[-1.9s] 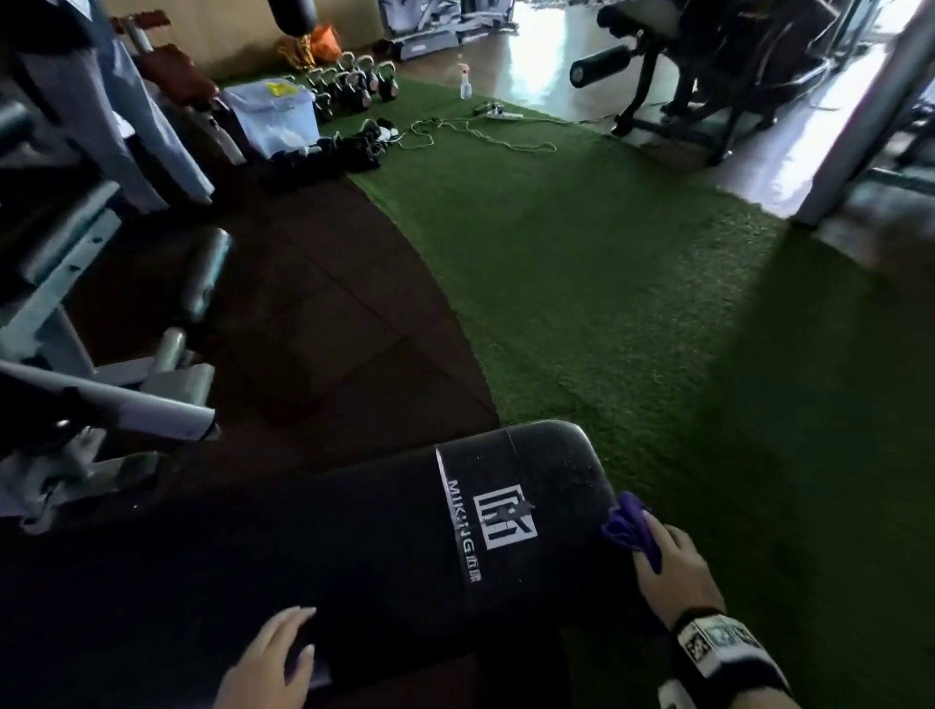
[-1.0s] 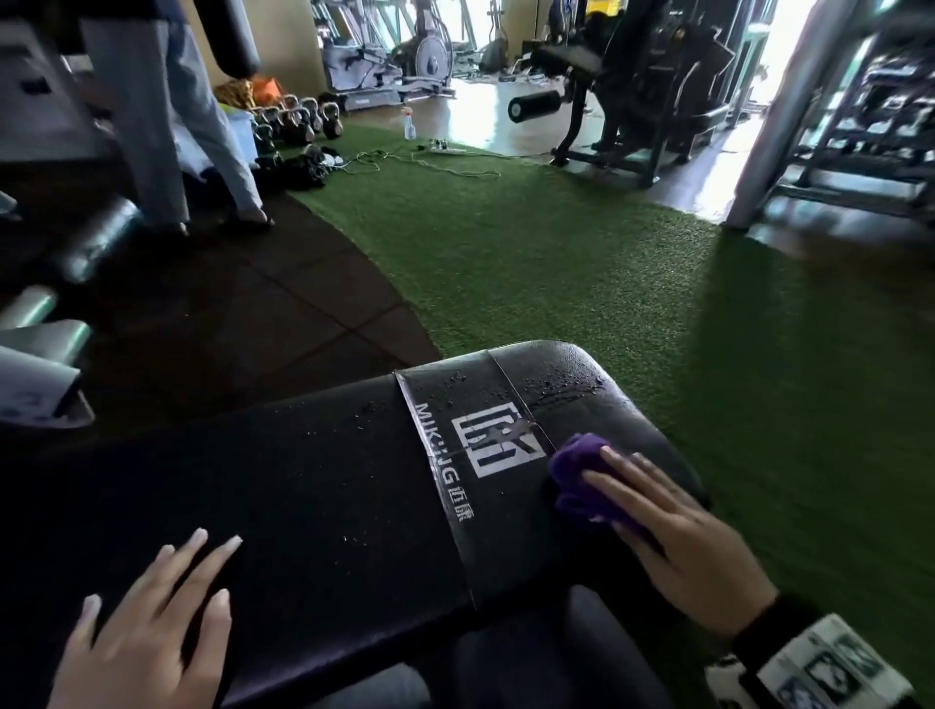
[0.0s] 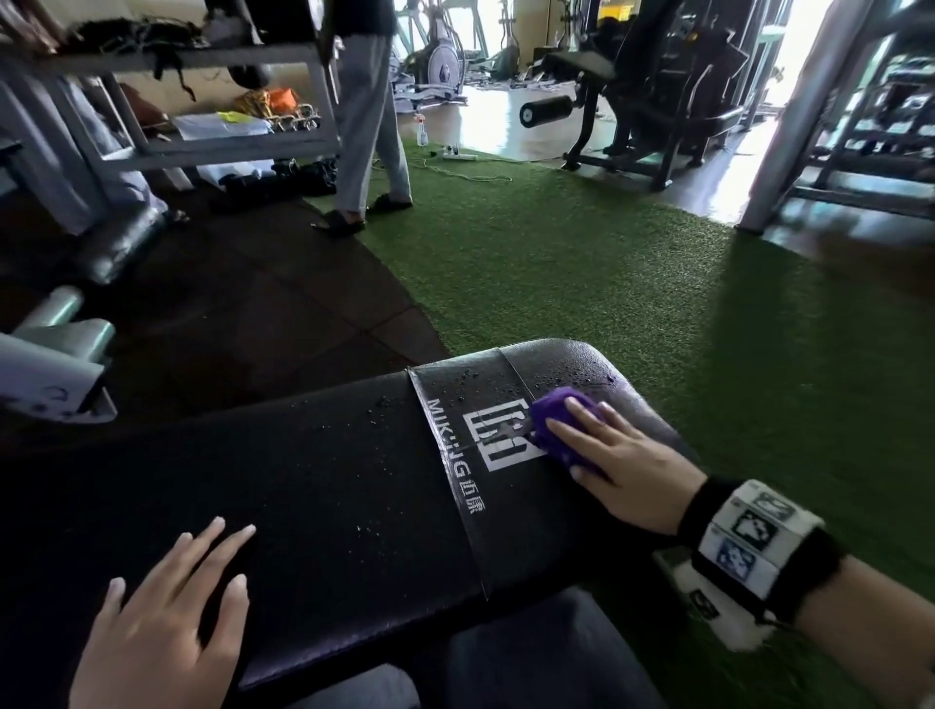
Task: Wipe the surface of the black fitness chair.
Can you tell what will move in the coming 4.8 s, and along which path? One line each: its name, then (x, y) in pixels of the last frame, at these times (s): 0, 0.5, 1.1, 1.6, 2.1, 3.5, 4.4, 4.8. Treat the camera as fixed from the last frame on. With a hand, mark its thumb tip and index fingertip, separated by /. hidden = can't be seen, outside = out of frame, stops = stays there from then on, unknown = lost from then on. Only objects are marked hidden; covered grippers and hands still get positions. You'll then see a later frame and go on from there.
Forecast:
purple towel: (567, 424) (617, 381) (533, 390) (526, 357) (552, 344) (472, 359) (441, 419) (478, 389)
right hand: (565, 462)/(548, 412) (627, 406)/(618, 357) (559, 422)/(517, 384) (539, 377)/(511, 339) (561, 357)/(539, 315) (493, 367)/(449, 336) (484, 427)/(419, 426) (509, 406)/(453, 375)

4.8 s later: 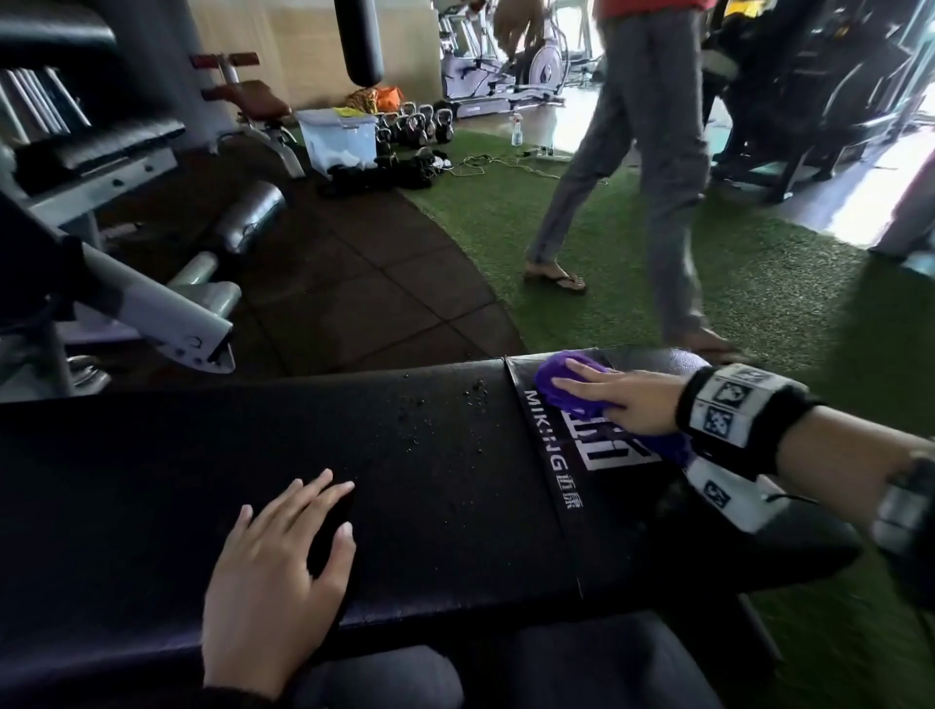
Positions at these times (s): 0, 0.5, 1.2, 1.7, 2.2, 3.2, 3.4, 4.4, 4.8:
purple towel: (579, 386) (613, 455) (610, 426) (588, 571) (513, 538) (600, 540) (509, 550) (781, 507) (783, 514)
right hand: (610, 408)/(554, 369) (681, 471)/(596, 453) (663, 445)/(583, 421) (668, 613)/(563, 595) (566, 610)/(485, 546) (584, 576)/(568, 513) (496, 631)/(459, 571) (777, 512)/(776, 471) (775, 541)/(789, 491)

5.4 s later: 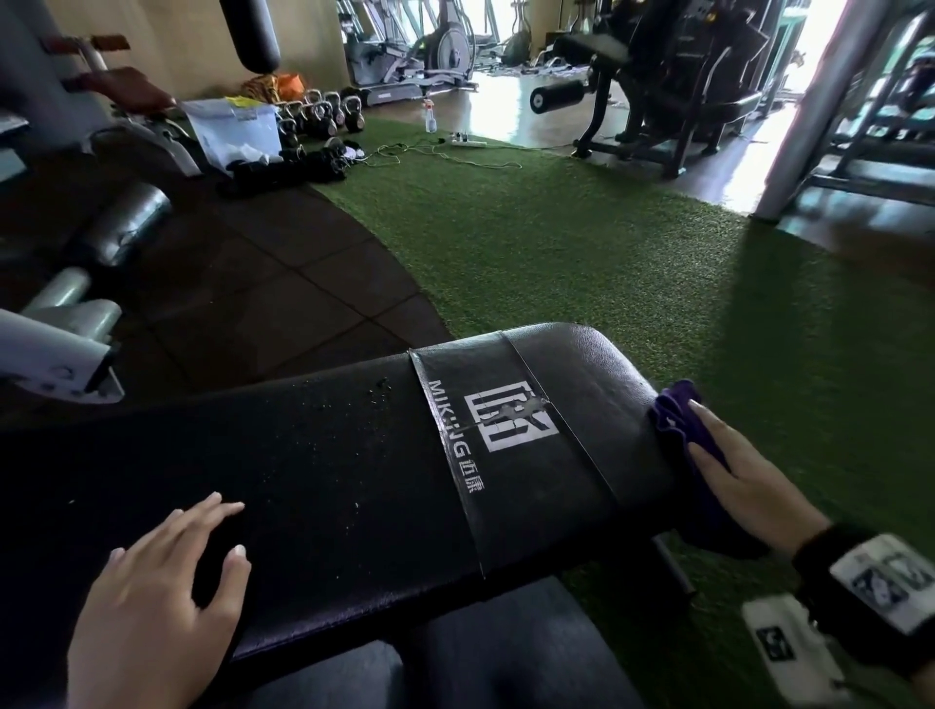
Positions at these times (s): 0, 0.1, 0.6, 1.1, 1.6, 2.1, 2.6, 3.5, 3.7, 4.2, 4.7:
purple towel: (687, 453) (688, 439) (704, 450) (655, 389) (605, 338) (449, 344) (415, 351) (323, 384) (353, 426) (308, 401) (333, 375)
left hand: (237, 556)/(247, 512) (237, 555)/(247, 514) (237, 558)/(247, 515) (243, 561)/(239, 526) (238, 560)/(233, 529) (237, 552)/(235, 524) (239, 564)/(236, 517) (239, 563)/(245, 521) stops
right hand: (689, 452)/(686, 405) (664, 422)/(664, 385) (674, 433)/(663, 390) (627, 377)/(613, 342) (602, 341)/(577, 320) (457, 338)/(424, 341) (424, 346)/(393, 345) (328, 403)/(299, 376) (381, 445)/(324, 425) (332, 415)/(282, 397) (346, 379)/(301, 358)

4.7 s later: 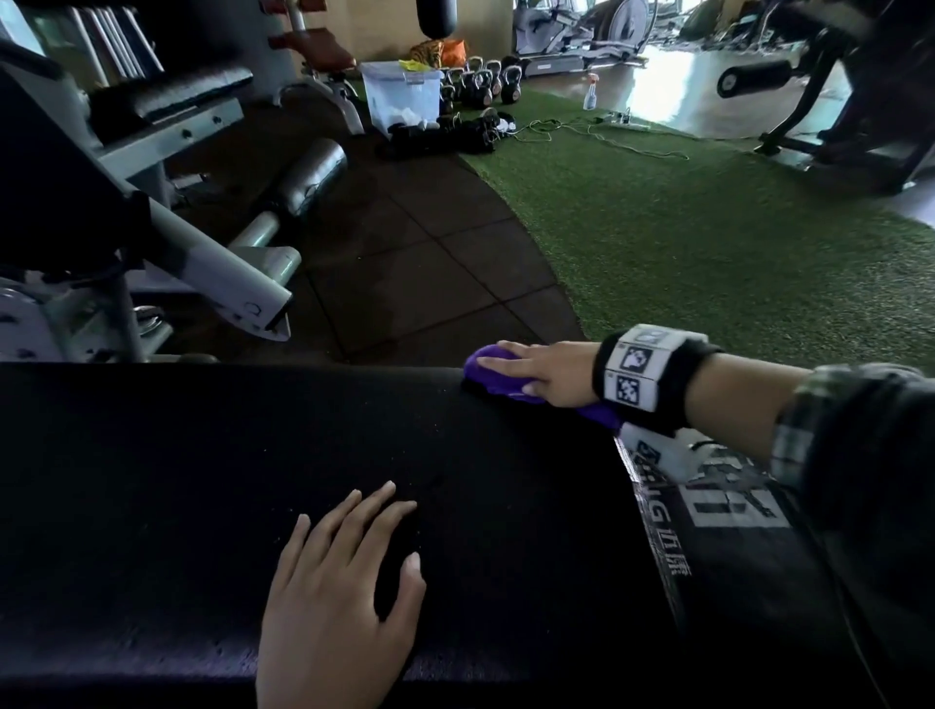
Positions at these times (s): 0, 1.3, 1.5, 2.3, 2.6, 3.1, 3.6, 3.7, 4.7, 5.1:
purple towel: (508, 377) (496, 445) (492, 515) (591, 588) (536, 530) (497, 642) (445, 691) (488, 665) (393, 687) (499, 697)
left hand: (414, 566)/(417, 515) (412, 558)/(388, 481) (412, 564)/(389, 483) (372, 575)/(379, 510) (249, 568)/(258, 500) stops
right hand: (522, 385)/(479, 351) (523, 460)/(465, 419) (535, 537)/(457, 514) (623, 629)/(556, 573) (527, 590)/(495, 511) (531, 705)/(448, 633) outside outside/(431, 663) outside outside

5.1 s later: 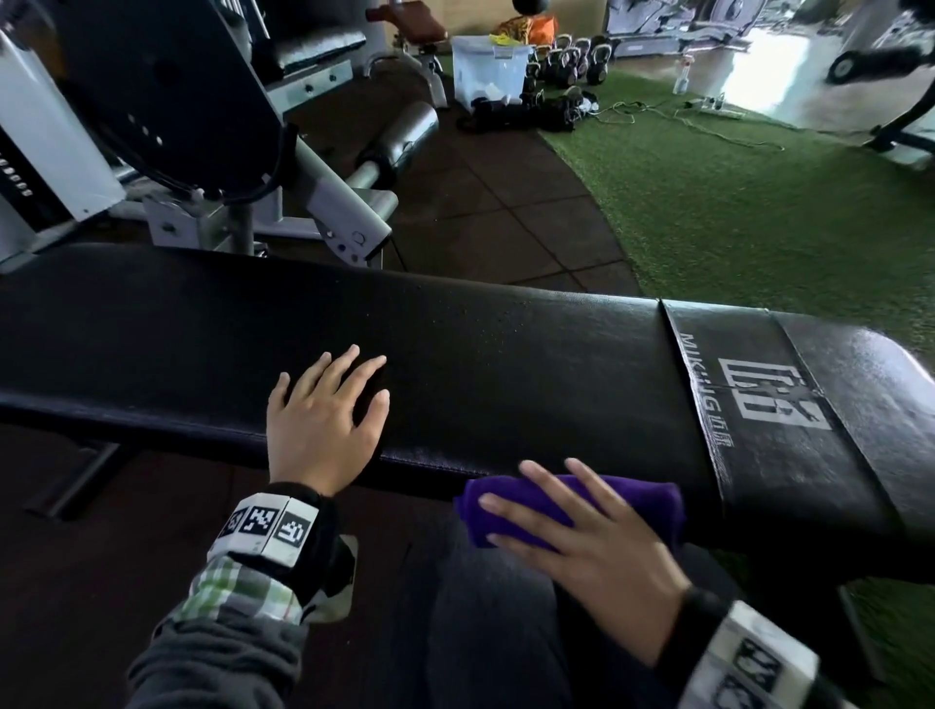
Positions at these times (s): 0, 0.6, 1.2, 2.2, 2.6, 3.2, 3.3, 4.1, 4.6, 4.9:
purple towel: (562, 512) (527, 390) (505, 360) (537, 312) (456, 283) (432, 282) (432, 276) (485, 298) (578, 305) (498, 294)
left hand: (381, 394)/(382, 357) (383, 388)/(382, 365) (380, 358)/(371, 345) (379, 370)/(348, 360) (380, 361)/(352, 346) (380, 363)/(352, 350) (380, 363)/(351, 351) (379, 367)/(350, 358) (381, 362)/(352, 348) (376, 355)/(353, 340)
right hand: (547, 561)/(503, 534) (552, 442)/(493, 353) (501, 397)/(475, 353) (554, 351)/(499, 308) (477, 303)/(421, 279) (438, 297)/(398, 274) (437, 284)/(413, 256) (482, 287)/(463, 278) (569, 292)/(550, 288) (494, 288)/(480, 274)

